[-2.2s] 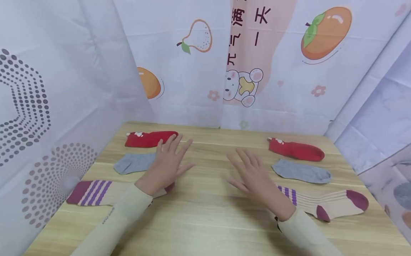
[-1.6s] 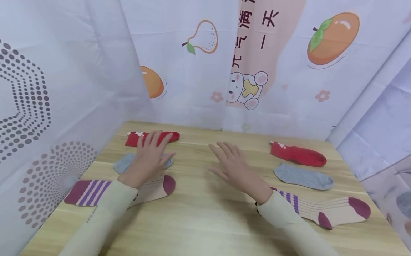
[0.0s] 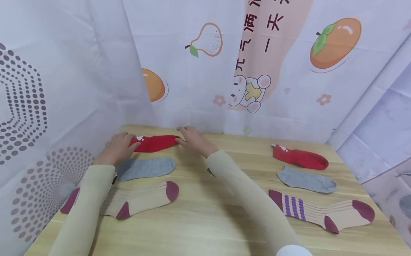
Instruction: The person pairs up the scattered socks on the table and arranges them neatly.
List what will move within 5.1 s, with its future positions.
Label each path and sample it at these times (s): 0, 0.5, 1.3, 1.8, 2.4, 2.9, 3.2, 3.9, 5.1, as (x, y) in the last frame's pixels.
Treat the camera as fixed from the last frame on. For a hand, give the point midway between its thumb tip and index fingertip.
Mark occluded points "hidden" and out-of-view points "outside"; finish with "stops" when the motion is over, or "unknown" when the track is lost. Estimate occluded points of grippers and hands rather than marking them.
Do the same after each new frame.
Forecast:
red sock with white decoration: (153, 144) (155, 144) (154, 150) (153, 151) (157, 147) (170, 146) (182, 148) (205, 161) (229, 193)
left hand: (133, 143) (136, 153) (129, 149) (129, 149) (134, 146) (147, 145) (157, 147) (178, 161) (201, 190)
right hand: (174, 136) (178, 150) (173, 150) (173, 149) (180, 141) (196, 141) (210, 144) (234, 157) (260, 194)

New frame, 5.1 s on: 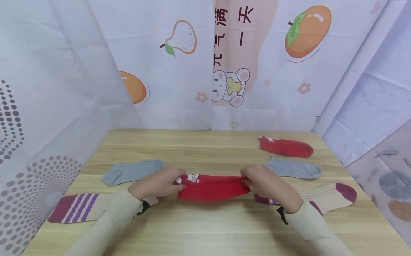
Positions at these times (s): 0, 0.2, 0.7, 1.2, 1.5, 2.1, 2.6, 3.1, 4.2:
red sock with white decoration: (213, 188) (213, 194) (214, 196) (213, 197) (213, 197) (216, 198) stops
left hand: (185, 187) (186, 192) (186, 196) (186, 195) (184, 192) (187, 185) (196, 180) (221, 166) (269, 146)
right hand: (243, 186) (244, 189) (243, 190) (242, 190) (240, 190) (241, 183) (257, 164) (284, 147) (319, 132)

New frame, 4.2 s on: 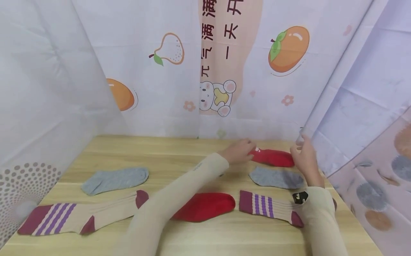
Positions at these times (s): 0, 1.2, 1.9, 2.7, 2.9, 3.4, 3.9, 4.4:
red sock with white decoration: (271, 158) (271, 163) (271, 157) (256, 153) (249, 153) (228, 160) (206, 176) (194, 192)
left hand: (254, 153) (248, 156) (248, 150) (233, 147) (225, 147) (202, 157) (181, 175) (167, 190)

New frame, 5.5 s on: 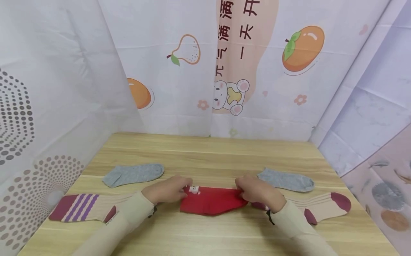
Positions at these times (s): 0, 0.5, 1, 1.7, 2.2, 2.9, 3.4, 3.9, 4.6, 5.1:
red sock with white decoration: (213, 201) (215, 201) (214, 199) (217, 196) (217, 188) (215, 172) (217, 159) (216, 146) stops
left hand: (187, 196) (198, 195) (207, 218) (208, 214) (208, 204) (211, 185) (216, 167) (216, 153) (214, 151) (209, 172)
right hand: (241, 195) (237, 191) (225, 212) (225, 207) (224, 199) (226, 180) (228, 165) (225, 152) (221, 152) (217, 175)

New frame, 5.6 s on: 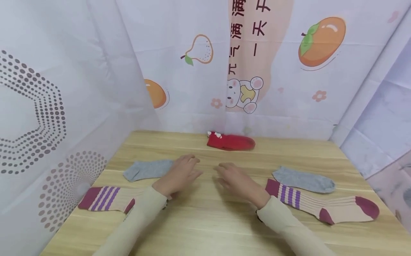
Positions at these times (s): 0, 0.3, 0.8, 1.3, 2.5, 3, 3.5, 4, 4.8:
gray ankle sock: (150, 169) (150, 169) (150, 169) (148, 168) (157, 163) (166, 160) (179, 163) (195, 172) (212, 197)
left hand: (199, 168) (176, 164) (138, 156) (134, 164) (139, 160) (146, 160) (158, 162) (172, 172) (194, 193)
right hand: (215, 176) (206, 175) (180, 168) (168, 169) (181, 168) (194, 161) (211, 166) (231, 176) (248, 198)

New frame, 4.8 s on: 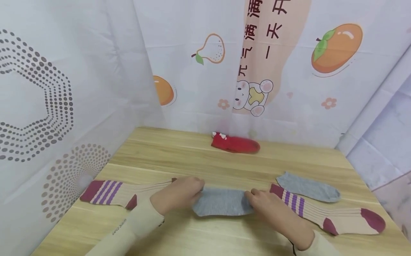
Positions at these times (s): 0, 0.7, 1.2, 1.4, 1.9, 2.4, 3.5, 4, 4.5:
gray ankle sock: (308, 187) (308, 187) (308, 187) (308, 187) (308, 187) (308, 187) (308, 187) (312, 177) (305, 178)
left hand: (197, 194) (199, 199) (204, 184) (210, 184) (235, 177) (262, 173) (298, 186) (293, 186) (285, 183)
right hand: (252, 203) (252, 206) (251, 199) (254, 194) (267, 181) (284, 172) (326, 181) unknown

